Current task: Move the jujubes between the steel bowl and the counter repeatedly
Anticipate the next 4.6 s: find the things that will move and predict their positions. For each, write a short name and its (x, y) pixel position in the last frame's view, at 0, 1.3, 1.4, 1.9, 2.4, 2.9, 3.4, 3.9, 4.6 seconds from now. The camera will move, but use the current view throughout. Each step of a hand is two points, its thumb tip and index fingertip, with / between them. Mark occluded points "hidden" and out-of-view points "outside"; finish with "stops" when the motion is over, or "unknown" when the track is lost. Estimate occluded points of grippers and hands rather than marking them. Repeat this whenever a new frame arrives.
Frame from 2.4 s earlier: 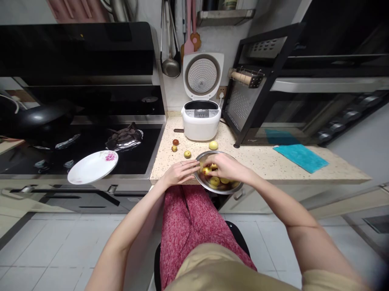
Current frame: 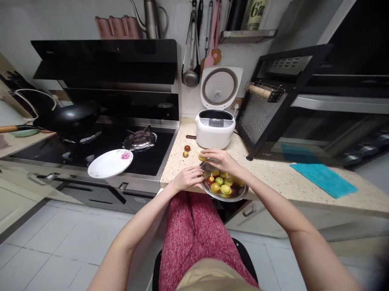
steel bowl: (224, 181) (218, 176) (219, 176) (218, 175) (217, 176) stops
yellow jujube: (202, 157) (204, 172) stops
small yellow-brown jujube: (185, 154) (185, 154) (185, 154) (188, 153) (191, 153) (194, 152) (205, 181) stops
left hand: (205, 190)/(203, 181) (202, 189)/(203, 180) (200, 181)/(203, 175) (187, 160)/(194, 151) (185, 156)/(189, 154) (195, 155)/(198, 151) (208, 180)/(213, 182) (195, 154)/(199, 149) (190, 148)/(194, 149)
right hand: (206, 161)/(199, 158) (207, 174)/(197, 170) (209, 175)/(199, 169) (243, 181)/(236, 174) (242, 176)/(232, 169) (238, 176)/(229, 168) stops

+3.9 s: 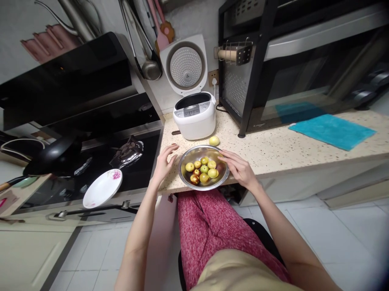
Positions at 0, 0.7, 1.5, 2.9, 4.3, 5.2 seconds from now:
dark red jujube: (175, 146) (176, 145) (194, 160) (199, 158) stops
large pale yellow jujube: (214, 141) (214, 141) (214, 141) (216, 140) (207, 169) (191, 169)
left hand: (177, 154)/(180, 148) (176, 147)/(180, 146) (193, 158)/(202, 158) (224, 137)/(223, 133) (206, 178)/(211, 162) (201, 185)/(199, 168)
right hand: (228, 163)/(217, 158) (228, 164)/(217, 158) (227, 164)/(217, 158) (226, 164)/(217, 159) (227, 165)/(218, 160) (222, 184)/(216, 174)

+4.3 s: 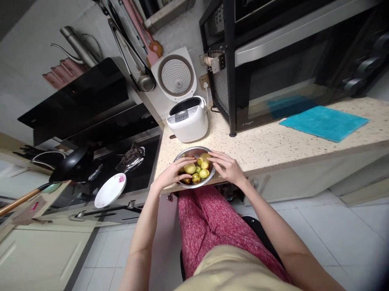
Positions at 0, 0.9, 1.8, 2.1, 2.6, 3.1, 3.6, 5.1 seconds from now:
steel bowl: (194, 167) (193, 168) (190, 154) (187, 152) (178, 154) (181, 152) (192, 153) (188, 178)
large pale yellow jujube: (190, 168) (170, 168) (170, 168) (170, 168) (158, 159) (160, 160) (165, 158) (188, 149)
left hand: (193, 177)/(199, 161) (190, 183)/(188, 167) (191, 163)/(178, 146) (185, 160)/(177, 147) (176, 155)/(174, 149) (176, 156)/(171, 150) (179, 158)/(171, 150) (167, 160)/(167, 153)
right hand: (214, 163)/(206, 159) (210, 181)/(203, 172) (199, 155)/(197, 156) (192, 148)/(190, 151) (173, 143)/(179, 147) (173, 140)/(183, 143) (186, 139)/(195, 142) (195, 198)/(191, 196)

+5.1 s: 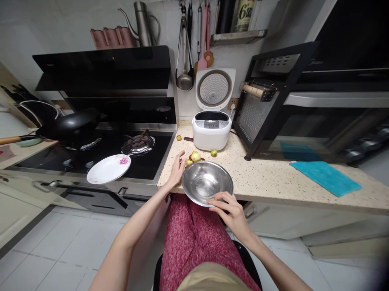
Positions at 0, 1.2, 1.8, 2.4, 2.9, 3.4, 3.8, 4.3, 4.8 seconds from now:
red jujube with yellow tip: hidden hidden (254, 170) (264, 178) (213, 173) (207, 179) stops
mottled red-yellow jujube: hidden hidden hidden (291, 172) (291, 172) (291, 172) (291, 172) (291, 172) (275, 172)
left hand: (185, 159)/(184, 152) (187, 172)/(196, 174) (187, 172)/(196, 175) (187, 172)/(196, 177) stops
right hand: (212, 206)/(206, 202) (218, 153)/(212, 154) (240, 158)/(239, 156) (265, 180)/(261, 175) (214, 177)/(208, 172) (207, 180)/(205, 177) (253, 178)/(245, 176) (282, 175)/(277, 164) (266, 173)/(260, 169)

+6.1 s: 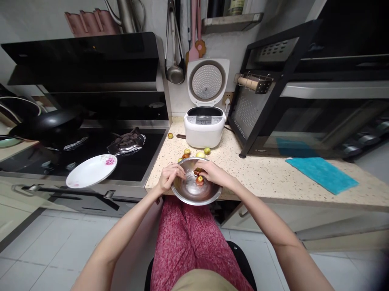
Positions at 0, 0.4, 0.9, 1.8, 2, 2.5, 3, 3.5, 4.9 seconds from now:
green jujube: (207, 150) (207, 150) (207, 151) (207, 150) (206, 150) (193, 172) (193, 177) (190, 176) (190, 176)
left hand: (177, 173)/(186, 181) (177, 172)/(187, 181) (177, 173)/(187, 181) (178, 173)/(187, 181) (178, 173)/(187, 181) (178, 171)/(188, 181) (177, 171)/(188, 181) (176, 169)/(188, 171) (173, 139)/(175, 135)
right hand: (198, 173)/(193, 176) (206, 146)/(200, 148) (211, 154)/(204, 152) (211, 153)/(203, 152) (209, 153)/(200, 148) (198, 175)/(191, 171) (195, 179)/(191, 178) (195, 172)/(193, 173) (207, 162)/(204, 167)

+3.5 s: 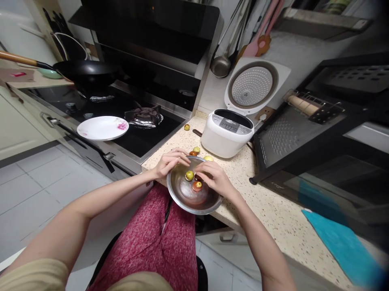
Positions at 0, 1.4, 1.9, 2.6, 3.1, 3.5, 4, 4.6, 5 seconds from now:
speckled yellow jujube: (187, 127) (188, 127) (191, 148) (184, 174) (184, 176) stops
left hand: (179, 161)/(190, 168) (189, 130)/(192, 127) (190, 152)/(194, 144) (183, 178)/(191, 175) (185, 180)/(192, 178) (183, 183)/(194, 182) (190, 148)/(193, 149) (191, 162)/(193, 157) (190, 155)/(191, 152)
right hand: (197, 173)/(193, 173) (214, 169)/(208, 172) (213, 169)/(208, 172) (213, 169)/(207, 173) (212, 169)/(207, 173) (212, 169)/(207, 173) (217, 162)/(211, 161) stops

